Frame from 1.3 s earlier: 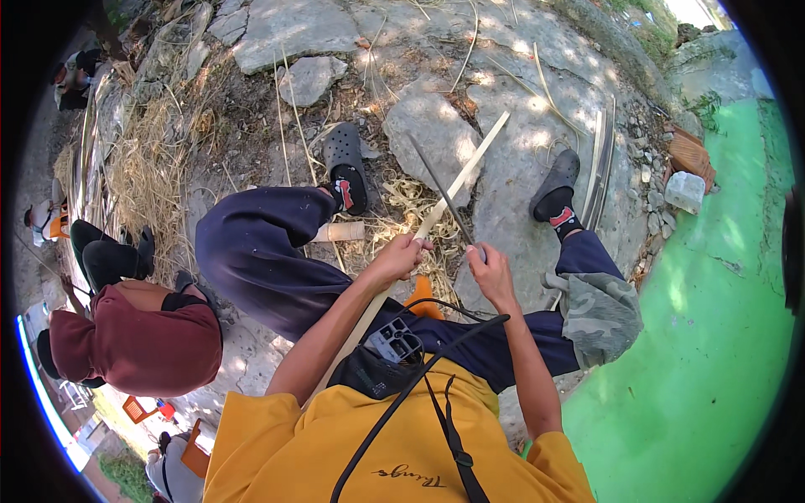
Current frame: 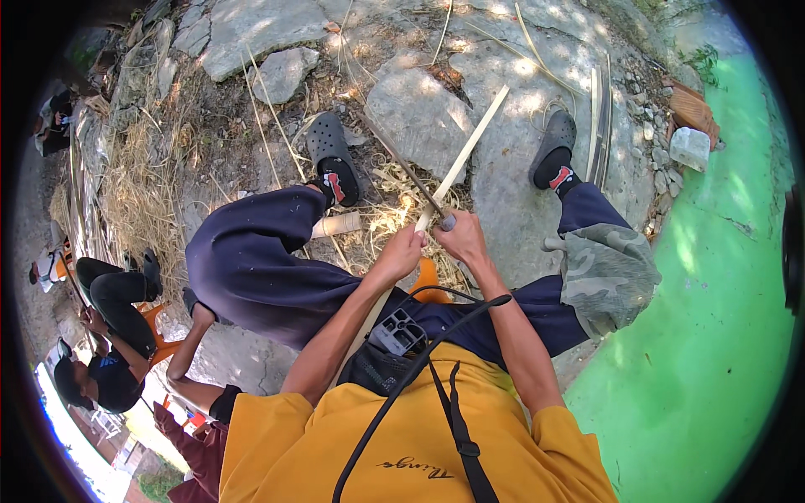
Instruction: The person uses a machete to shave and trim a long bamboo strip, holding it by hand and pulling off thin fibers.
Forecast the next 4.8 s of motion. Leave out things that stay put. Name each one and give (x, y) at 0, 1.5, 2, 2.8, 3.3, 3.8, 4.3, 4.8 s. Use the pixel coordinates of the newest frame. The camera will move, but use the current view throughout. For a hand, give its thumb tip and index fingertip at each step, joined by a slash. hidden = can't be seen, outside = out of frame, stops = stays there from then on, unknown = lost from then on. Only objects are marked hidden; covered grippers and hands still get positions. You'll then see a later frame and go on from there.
machete with dark blade: (410, 176) (403, 181) (406, 179) (396, 177) (400, 184) (396, 173) (430, 156) (404, 181)

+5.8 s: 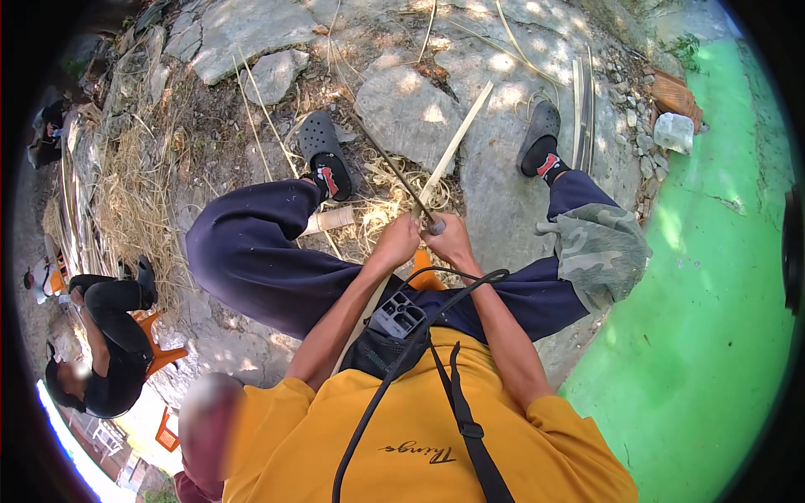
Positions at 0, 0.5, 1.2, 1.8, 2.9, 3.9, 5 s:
long pale bamboo strip: (416, 211) (416, 218) (407, 208) (411, 211) (414, 216) (416, 217) (408, 226)
machete with dark blade: (396, 174) (427, 140) (401, 158) (388, 174) (440, 136) (482, 176) (461, 135)
left hand: (415, 216)/(412, 221) (417, 223)/(413, 233) (407, 211)/(403, 220) (409, 218)/(407, 226) (419, 219)/(417, 225) (431, 195)/(430, 183) (436, 184)/(442, 190)
right hand: (425, 225)/(430, 222) (439, 199)/(447, 202) (423, 203)/(430, 201) (421, 224)/(431, 220) (455, 186)/(462, 186) (469, 185)/(475, 193) (462, 186)/(469, 186)

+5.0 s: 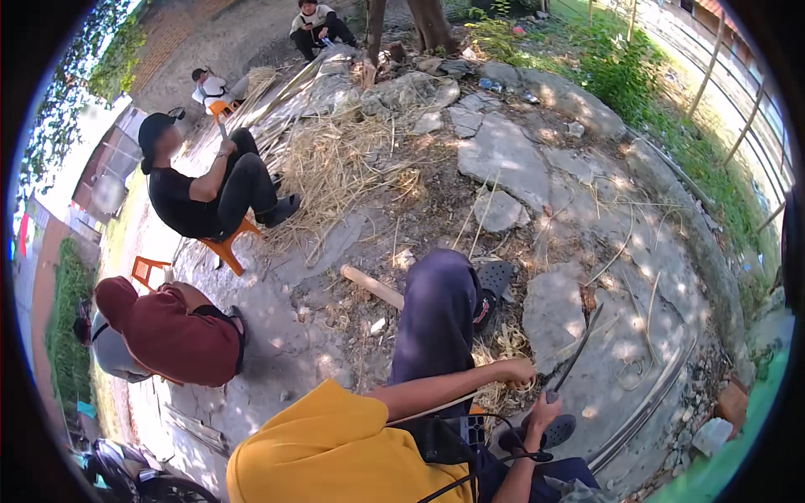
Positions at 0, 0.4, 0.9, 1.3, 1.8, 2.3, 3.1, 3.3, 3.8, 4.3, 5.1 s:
long pale bamboo strip: (493, 385) (512, 387) (523, 373) (521, 373) (515, 379) (510, 380) (515, 383) (516, 376) (513, 376) stops
machete with dark blade: (572, 357) (557, 358) (537, 346) (539, 344) (542, 348) (552, 344) (557, 350) (540, 344) (528, 346) (554, 350) (557, 342)
left hand: (535, 374)/(533, 381) (536, 383)/(529, 389) (525, 377)/(519, 383) (522, 376)/(514, 382) (519, 382)/(510, 387) (516, 381)/(507, 387) (519, 387)/(509, 390) (517, 382)/(507, 386) (515, 381)/(506, 385) (508, 386)/(499, 389) (508, 382)/(498, 383)
right hand: (544, 391)/(548, 394) (538, 388)/(543, 386) (527, 391)/(530, 391) (528, 385)/(531, 383) (529, 387)/(533, 387) (534, 382)/(538, 382) (540, 384)/(543, 384) (525, 382)/(526, 384) (519, 388)/(522, 389) (539, 387)/(540, 388) (534, 384)/(537, 383)

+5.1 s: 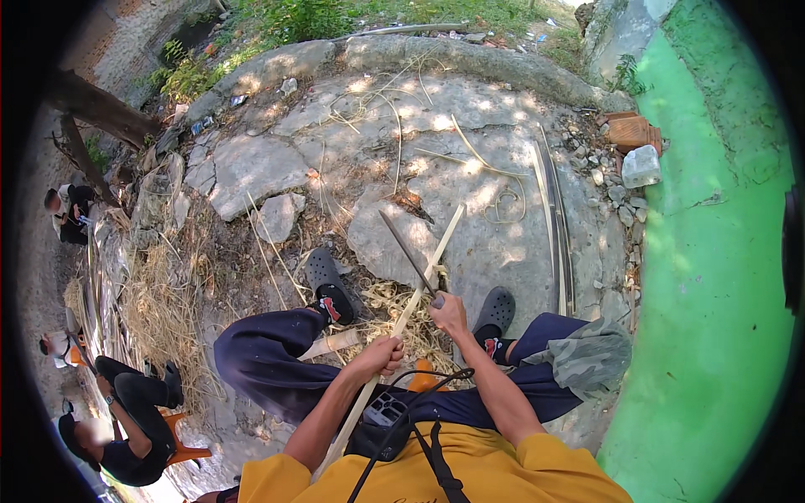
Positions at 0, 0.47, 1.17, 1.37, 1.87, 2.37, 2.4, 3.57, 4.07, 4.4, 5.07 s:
long pale bamboo strip: (396, 333) (400, 342) (388, 347) (389, 362) (395, 324) (402, 318) (402, 319) (410, 332) (418, 326) (411, 326) (409, 323)
machete with dark blade: (410, 258) (422, 265) (390, 285) (445, 262) (442, 259) (433, 268) (433, 269) (398, 297) (396, 302) stops
left hand: (401, 334)/(394, 345) (405, 340)/(399, 350) (397, 347)/(389, 360) (390, 368)/(386, 380) (399, 329)/(401, 334) (403, 307)/(407, 318) (404, 307)/(409, 317) (414, 335)/(416, 346) (414, 332)/(417, 346) (410, 330)/(410, 344) (410, 324)/(411, 340)
right hand: (431, 304)/(434, 299) (440, 306)/(447, 302) (423, 316)/(427, 307) (455, 298)/(462, 291) (449, 302)/(453, 293) (449, 312)/(453, 306) (447, 313)/(453, 307) (427, 332)/(435, 329) (425, 339)/(432, 336) (420, 336)/(425, 335) (421, 331)/(426, 329)

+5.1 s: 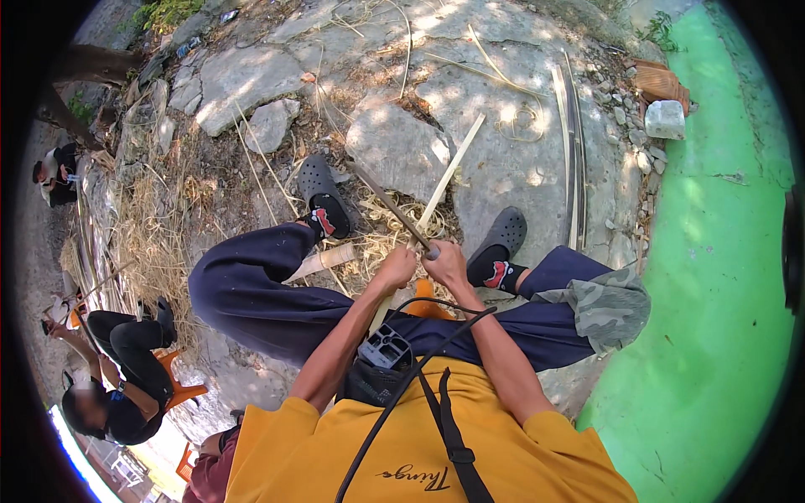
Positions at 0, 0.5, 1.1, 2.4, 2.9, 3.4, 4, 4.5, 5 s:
long pale bamboo strip: (414, 239) (413, 253) (412, 241) (416, 230) (413, 252) (406, 249) (407, 270) (331, 231) (261, 90)
machete with dark blade: (395, 211) (432, 186) (392, 212) (395, 201) (421, 182) (404, 198) (444, 174) (472, 170) (476, 197)
left hand: (415, 241)/(415, 258) (414, 255)/(412, 269) (412, 241)/(407, 247) (411, 241)/(407, 246) (414, 253)/(409, 259) (409, 250)/(402, 257) (408, 274)/(402, 280) (358, 220)/(350, 215) (297, 85)/(298, 82)
right hand: (426, 249)/(431, 248) (445, 235)/(449, 232) (429, 253)/(433, 251) (424, 250)/(428, 247) (442, 231)/(446, 229) (429, 242)/(433, 242) (454, 216)/(459, 215) (458, 210)/(461, 215) (455, 215)/(454, 225)

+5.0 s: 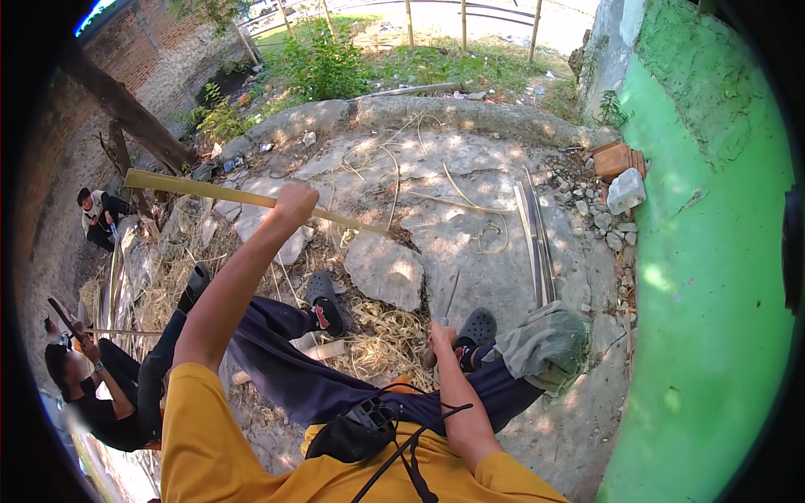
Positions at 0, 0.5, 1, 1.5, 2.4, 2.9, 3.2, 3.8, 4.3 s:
long pale bamboo strip: (283, 204) (328, 168) (362, 192) (377, 172) (414, 156) (420, 154) (390, 156) (358, 195) (334, 213)
machete with dark blade: (449, 306) (429, 316) (433, 331) (436, 326) (457, 310) (438, 275) (435, 275) (430, 263) (414, 246)
left hand: (305, 205)/(306, 203) (332, 173)/(338, 164) (375, 187)/(366, 191) (386, 171)/(386, 178) (411, 190)/(422, 193) (417, 205)/(438, 200) (423, 210)/(401, 173) (413, 205)/(415, 242) (384, 212)/(396, 247)
right hand: (432, 322)/(432, 331) (415, 342)/(429, 345) (418, 363)/(432, 361) (423, 356)/(445, 347) (440, 340)/(441, 340) (419, 320)/(422, 316) (420, 321)/(423, 321) (414, 319)/(417, 313) (395, 305)/(397, 302)

